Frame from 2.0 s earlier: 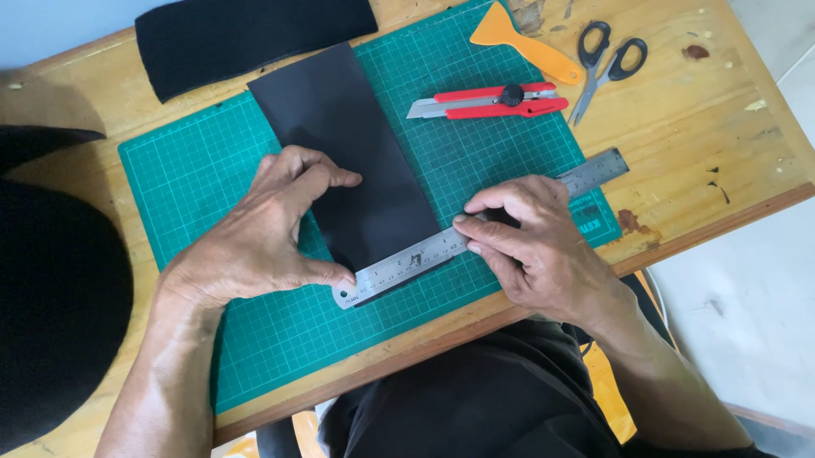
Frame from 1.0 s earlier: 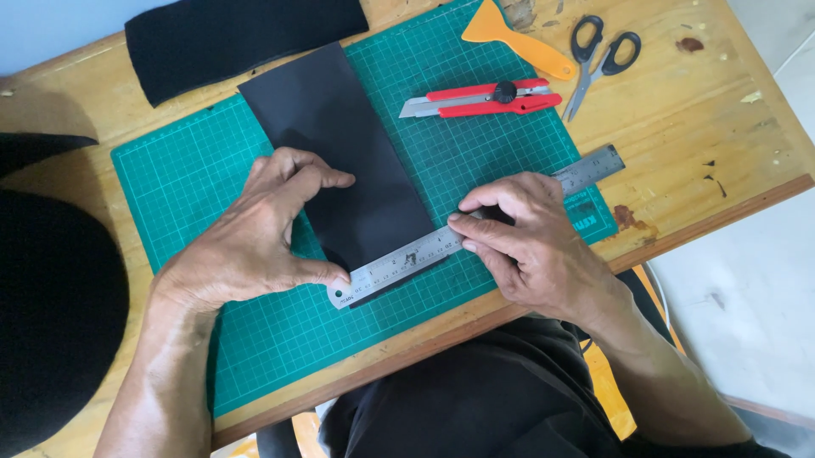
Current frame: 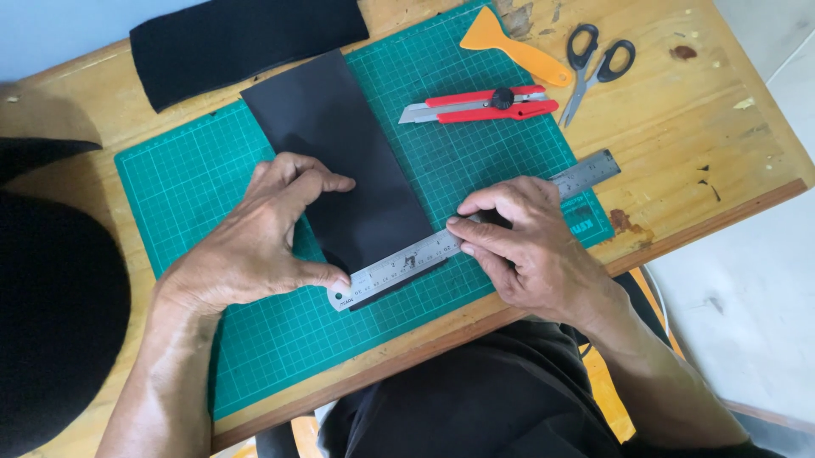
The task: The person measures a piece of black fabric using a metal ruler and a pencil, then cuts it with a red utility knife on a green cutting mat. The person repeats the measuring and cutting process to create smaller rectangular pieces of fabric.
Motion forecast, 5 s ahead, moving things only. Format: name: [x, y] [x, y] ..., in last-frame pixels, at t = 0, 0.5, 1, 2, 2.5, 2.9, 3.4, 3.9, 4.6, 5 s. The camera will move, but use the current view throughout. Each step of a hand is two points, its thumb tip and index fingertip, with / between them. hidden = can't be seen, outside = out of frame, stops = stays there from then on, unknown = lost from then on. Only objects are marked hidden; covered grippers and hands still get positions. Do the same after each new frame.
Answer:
metal ruler: [472, 229] [472, 231] [473, 230] [473, 232] [415, 261] [301, 303] [297, 308] [296, 302] [290, 321] [291, 321]
left hand: [349, 295]/[354, 191] [350, 291]/[354, 188] [350, 294]/[356, 190] [353, 291]/[355, 189] [343, 259]/[353, 188] [349, 238]/[355, 194] [366, 282]/[357, 188] [364, 283]/[375, 207] [268, 88]/[227, 42] [260, 96]/[246, 56]
right hand: [461, 245]/[446, 230] [462, 245]/[447, 231] [462, 245]/[447, 233] [462, 243]/[447, 230] [380, 374]/[376, 256] [351, 354]/[332, 295] [442, 226]/[402, 214] [434, 233]/[410, 213] [428, 236]/[410, 215] [427, 236]/[409, 214]

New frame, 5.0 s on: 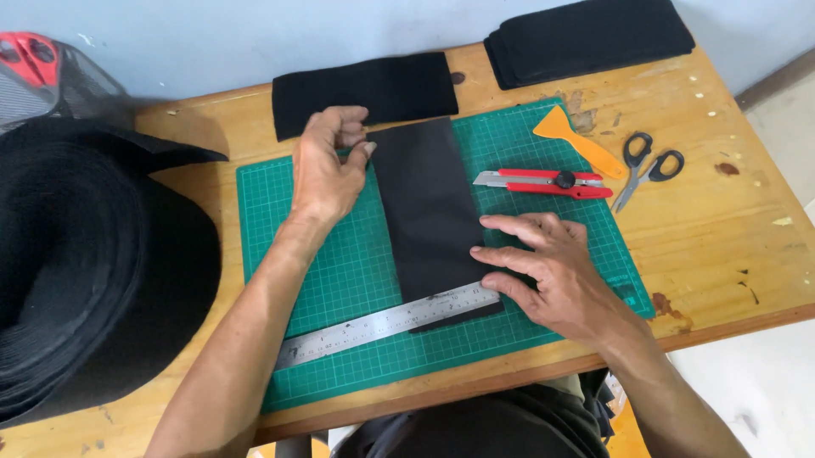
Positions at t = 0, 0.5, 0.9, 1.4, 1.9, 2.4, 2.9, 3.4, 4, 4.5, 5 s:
metal ruler: [352, 333] [358, 326] [354, 327] [378, 323] [404, 309] [410, 306] [417, 307] [417, 308] [408, 308] stops
rectangular black fabric piece: [432, 221] [432, 221] [432, 221] [456, 218] [475, 207] stops
left hand: [367, 145]/[366, 114] [421, 325]/[432, 294] [416, 326]/[435, 293] [442, 320]/[462, 285] [465, 307]/[484, 272] [461, 303]/[487, 279] [465, 306]/[491, 282] [465, 306]/[490, 282] [449, 303]/[471, 275] [447, 304]/[466, 288] [447, 304]/[468, 286]
right hand: [484, 283]/[470, 261] [501, 275]/[474, 261] [482, 323]/[466, 261] [507, 314]/[490, 256] [538, 295]/[518, 244] [551, 279]/[534, 261] [552, 280]/[536, 267] [545, 276]/[536, 267] stops

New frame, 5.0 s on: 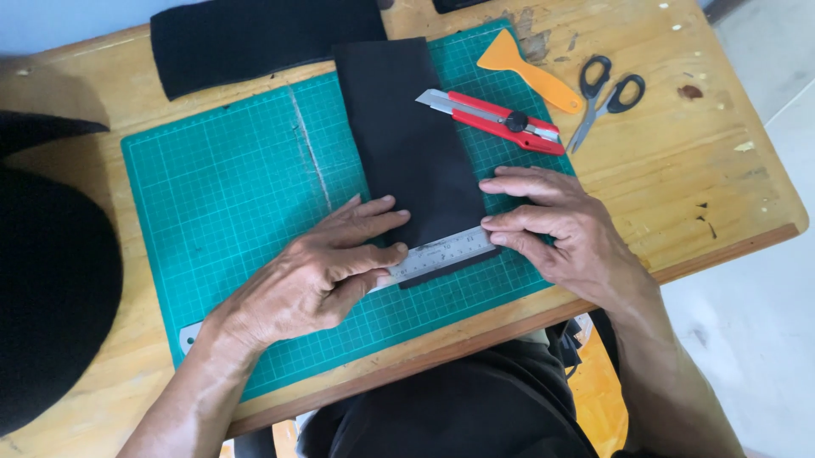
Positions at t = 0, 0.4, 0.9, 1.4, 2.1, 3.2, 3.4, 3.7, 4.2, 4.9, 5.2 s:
right hand: [491, 236]/[482, 225] [495, 234]/[483, 224] [495, 237]/[485, 226] [494, 237]/[483, 226] [493, 235]/[483, 228] [519, 217]/[515, 212] [506, 231]/[500, 231] [503, 233]/[493, 233] [500, 235]/[490, 235] stops

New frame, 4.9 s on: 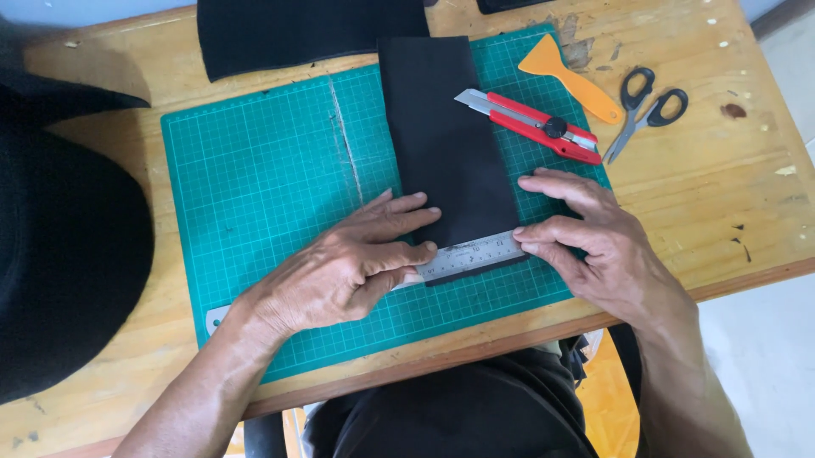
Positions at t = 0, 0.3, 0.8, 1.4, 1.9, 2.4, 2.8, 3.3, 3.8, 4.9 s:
metal ruler: [365, 282] [365, 283] [365, 283] [367, 282] [367, 285] [386, 276] [395, 271] [402, 266] [380, 274] [360, 280]
red utility knife: [530, 125] [530, 125] [530, 125] [530, 125] [530, 125] [530, 125] [530, 125] [530, 125] [530, 125] [505, 345]
left hand: [415, 278]/[438, 255] [415, 279]/[438, 256] [415, 276]/[439, 255] [416, 275]/[435, 272] [418, 276]/[435, 273] [416, 274]/[447, 258] [420, 270]/[453, 251] [421, 269]/[456, 246] [415, 272]/[441, 261] [411, 277]/[432, 262]
right hand: [526, 243]/[517, 240] [525, 243]/[518, 242] [527, 244]/[519, 245] [527, 242]/[520, 245] [548, 192]/[536, 178] [529, 241]/[528, 224] [524, 262]/[552, 221] [533, 246]/[539, 227] [532, 251]/[522, 233] [481, 334]/[479, 321]

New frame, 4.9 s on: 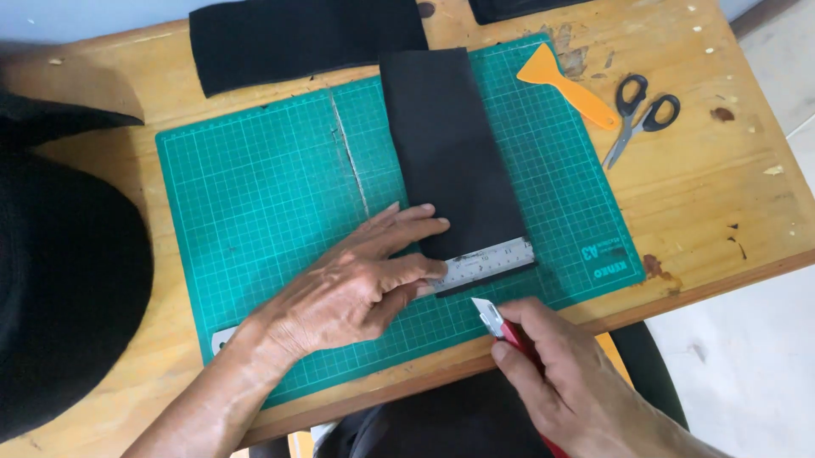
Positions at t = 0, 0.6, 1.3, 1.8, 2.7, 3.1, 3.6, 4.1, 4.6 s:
metal ruler: [374, 298] [370, 299] [372, 298] [374, 296] [374, 295] [376, 290] [382, 285] [378, 282] [375, 281]
red utility knife: [521, 355] [493, 354] [489, 350] [487, 349] [466, 322] [461, 321] [462, 328] [478, 340] [497, 361]
left hand: [426, 291]/[446, 276] [422, 290]/[443, 275] [423, 289]/[443, 274] [422, 288]/[445, 273] [424, 286]/[445, 271] [422, 282]/[449, 265] [423, 277]/[446, 266] stops
right hand: [498, 346]/[493, 332] [470, 349]/[476, 323] [468, 343]/[472, 318] [465, 342]/[468, 316] [470, 359]/[468, 335] [461, 334]/[465, 322] [454, 344]/[461, 330] [477, 338]/[475, 330] [485, 362]/[497, 330]

